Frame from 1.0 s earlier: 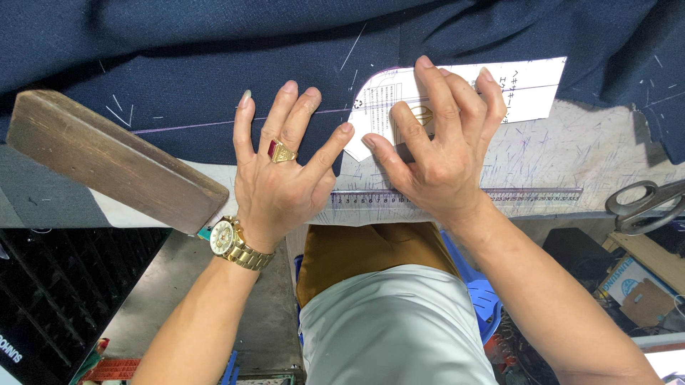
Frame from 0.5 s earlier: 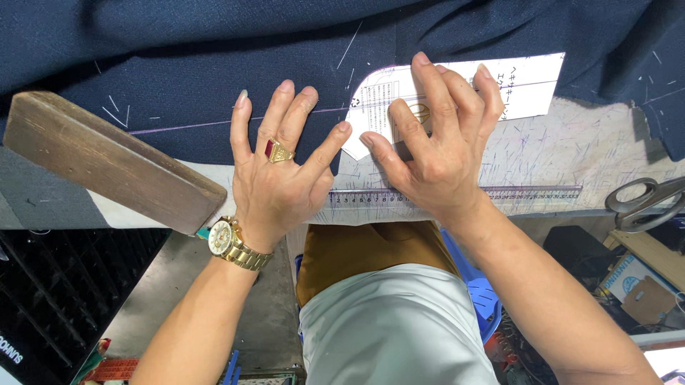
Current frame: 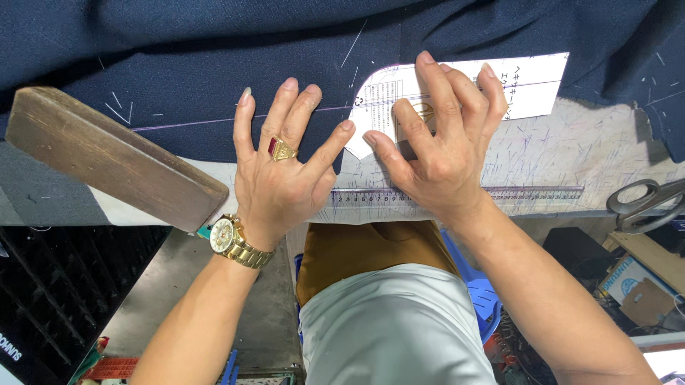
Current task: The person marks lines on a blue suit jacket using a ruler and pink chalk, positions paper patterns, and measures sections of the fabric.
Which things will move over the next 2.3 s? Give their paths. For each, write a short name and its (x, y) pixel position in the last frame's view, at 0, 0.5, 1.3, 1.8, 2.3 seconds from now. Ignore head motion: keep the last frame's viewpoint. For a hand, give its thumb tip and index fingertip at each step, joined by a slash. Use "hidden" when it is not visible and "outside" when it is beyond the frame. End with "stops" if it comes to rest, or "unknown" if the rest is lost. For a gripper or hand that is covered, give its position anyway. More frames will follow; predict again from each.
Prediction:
white paper pattern: (457, 96) (459, 82) (460, 79) (461, 75) (465, 74)
left hand: (323, 151)/(352, 124) (322, 150)/(354, 125) (327, 146)/(356, 123) (319, 145)/(338, 112) (321, 146)/(339, 113)

